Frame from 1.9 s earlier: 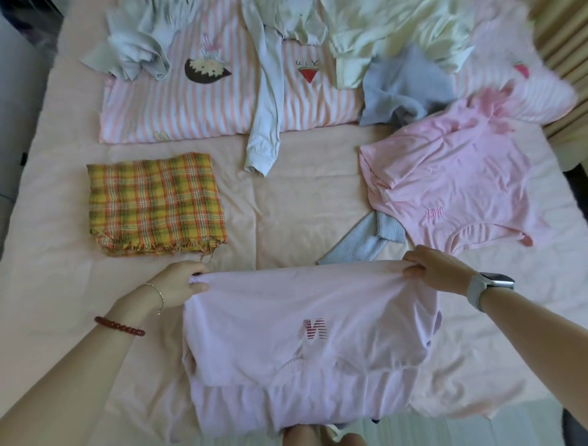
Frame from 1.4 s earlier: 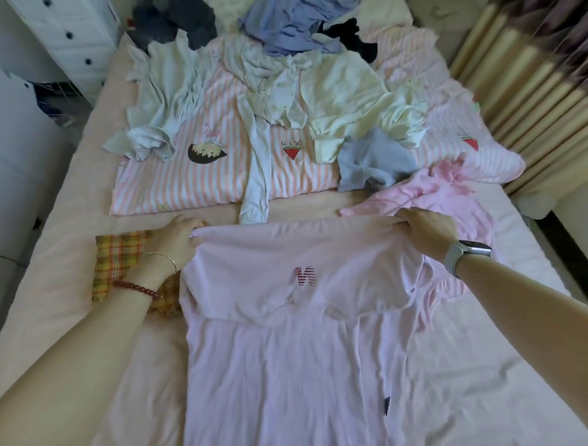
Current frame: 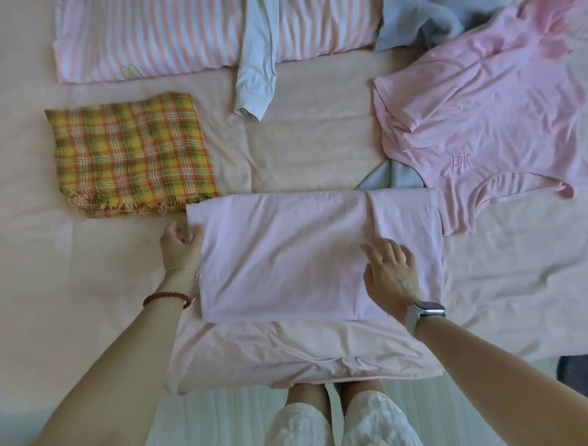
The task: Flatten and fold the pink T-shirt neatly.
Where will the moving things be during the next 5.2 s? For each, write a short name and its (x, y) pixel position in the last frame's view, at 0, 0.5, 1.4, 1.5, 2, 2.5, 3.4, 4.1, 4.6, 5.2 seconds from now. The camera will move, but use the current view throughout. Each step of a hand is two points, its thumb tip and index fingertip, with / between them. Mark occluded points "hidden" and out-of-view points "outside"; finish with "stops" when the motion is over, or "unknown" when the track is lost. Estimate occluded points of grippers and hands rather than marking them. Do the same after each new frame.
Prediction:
pale pink T-shirt: (314, 256) (316, 255) (322, 260) (322, 256) (323, 247) (324, 250) (337, 242) (254, 251) (250, 253) (250, 257)
left hand: (200, 225)/(189, 228) (171, 207)/(176, 207) (338, 193)/(335, 192) (333, 193)/(329, 193) (385, 246)/(384, 217) (386, 296)/(378, 249) (367, 256)/(365, 239) (192, 245)/(213, 260) (245, 263)/(226, 263) (191, 270)/(190, 282)
right hand: (374, 269)/(368, 251) (367, 239)/(362, 220) (443, 190)/(437, 193) (457, 195)/(452, 197) (441, 233)/(443, 237) (464, 252)/(465, 252) (433, 265)/(425, 274) (231, 289)/(230, 264) (282, 274)/(284, 255) (274, 310)/(271, 288)

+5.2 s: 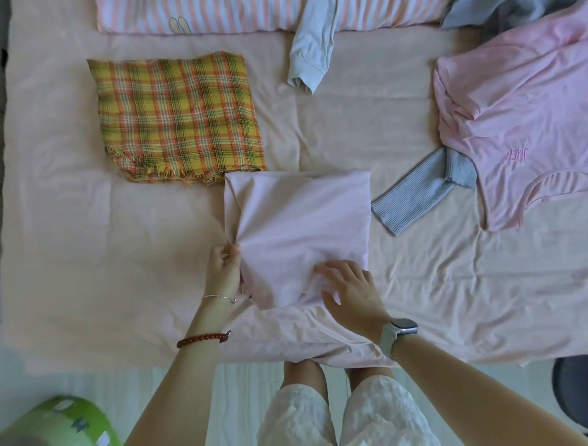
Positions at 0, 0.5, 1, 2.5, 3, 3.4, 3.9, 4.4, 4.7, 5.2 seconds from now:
left hand: (238, 243)/(238, 255) (252, 263)/(246, 272) (254, 282)/(241, 276) (226, 176)/(228, 187) (235, 203)/(229, 213) (248, 249)/(243, 267) (254, 265)/(244, 282) (254, 273)/(246, 280) (277, 230)/(258, 202) (252, 228)/(231, 210)
right hand: (323, 290)/(318, 268) (327, 295)/(324, 285) (357, 296)/(349, 293) (339, 168)/(347, 171) (359, 201)/(371, 186) (362, 252)/(366, 255) (352, 292)/(349, 270) (392, 299)/(372, 280) (367, 260)/(357, 235) (375, 238)/(372, 224)

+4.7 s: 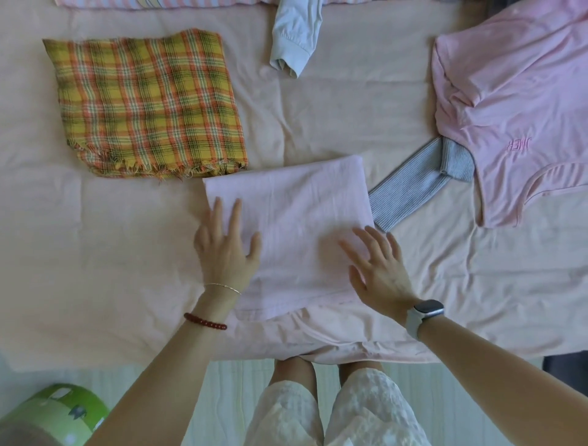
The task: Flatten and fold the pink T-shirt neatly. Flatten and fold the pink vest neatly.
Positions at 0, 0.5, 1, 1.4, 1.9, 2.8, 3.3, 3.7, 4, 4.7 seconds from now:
pale pink T-shirt: (292, 237) (292, 238) (293, 238) (293, 233) (147, 95) (145, 102) stops
pink sleeveless vest: (516, 101) (516, 101) (516, 101) (516, 101) (516, 101) (516, 101) (516, 101) (516, 101) (515, 98) (491, 147)
left hand: (257, 231)/(237, 201) (233, 227)/(210, 208) (247, 233)/(239, 222) (235, 229)/(220, 207) (18, 56)/(3, 44) (159, 152)/(145, 129) (389, 249)/(382, 211) (426, 220)/(411, 193) (478, 251)/(498, 209) (556, 228)/(520, 217)
right hand: (353, 262)/(343, 236) (362, 237)/(360, 223) (346, 228)/(352, 226) (349, 226)/(360, 213) (196, 72)/(201, 56) (237, 157)/(238, 136) (482, 200)/(502, 173) (522, 174)/(528, 149) (533, 195)/(531, 167) (529, 235)/(545, 188)

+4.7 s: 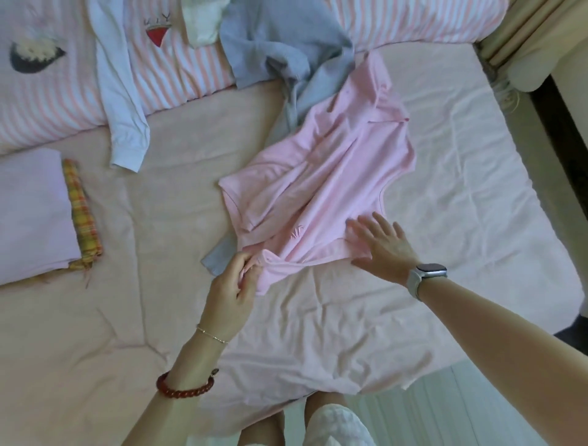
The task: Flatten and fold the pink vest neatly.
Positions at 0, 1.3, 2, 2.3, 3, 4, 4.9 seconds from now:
pink sleeveless vest: (322, 184) (220, 309) (248, 293) (223, 306) outside (253, 254) (256, 260)
left hand: (258, 267)/(261, 257) (77, 356)/(77, 347) (119, 320)/(123, 335) (34, 383)/(64, 372) unknown
right hand: (352, 258)/(350, 213) (203, 328)/(199, 315) (183, 200)/(161, 195) (182, 213)/(179, 208) unknown

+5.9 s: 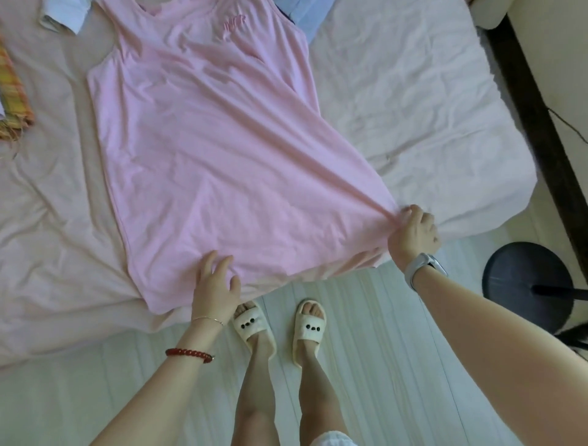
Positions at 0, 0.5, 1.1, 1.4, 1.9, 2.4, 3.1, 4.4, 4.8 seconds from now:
pink sleeveless vest: (230, 152) (230, 149) (215, 153) (217, 146) (217, 146) (214, 115) (204, 96) (234, 208) (231, 207)
left hand: (232, 275)/(228, 254) (159, 282)/(157, 294) (116, 313)/(100, 314) (182, 292)/(174, 257) (144, 157)/(151, 160) (110, 20)/(112, 9) outside (155, 346)/(170, 315) (162, 257)/(167, 247)
right hand: (404, 231)/(409, 208) (276, 277)/(257, 247) (267, 289)/(255, 269) (273, 267)/(261, 241) (258, 144)/(253, 138) outside outside (354, 284)/(331, 266) (312, 216)/(303, 205)

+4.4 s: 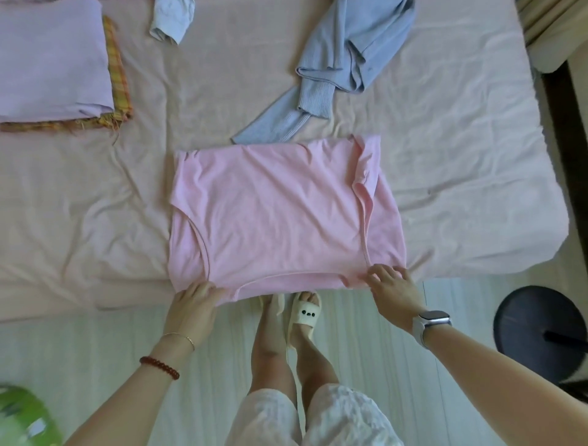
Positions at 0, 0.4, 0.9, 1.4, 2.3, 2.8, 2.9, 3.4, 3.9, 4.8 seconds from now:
pink sleeveless vest: (285, 216) (283, 215) (283, 217) (283, 212) (304, 213) (313, 213) (318, 211) (289, 201) (281, 204) (243, 217)
left hand: (204, 323)/(219, 299) (221, 249)/(224, 241) (199, 155)/(198, 149) (185, 155)/(176, 156) (346, 152)/(341, 136) (391, 140)/(387, 141) (395, 134)/(389, 134) (369, 213)/(360, 208) (316, 211)/(317, 197) (216, 204)/(218, 211)
right hand: (381, 301)/(362, 282) (354, 236)/(347, 224) (352, 136)/(365, 129) (387, 131)/(385, 134) (407, 184)/(399, 178) (381, 204)/(390, 213) (389, 207)/(401, 212) (395, 229)/(391, 224) (384, 167)/(381, 171) (277, 226)/(277, 217)

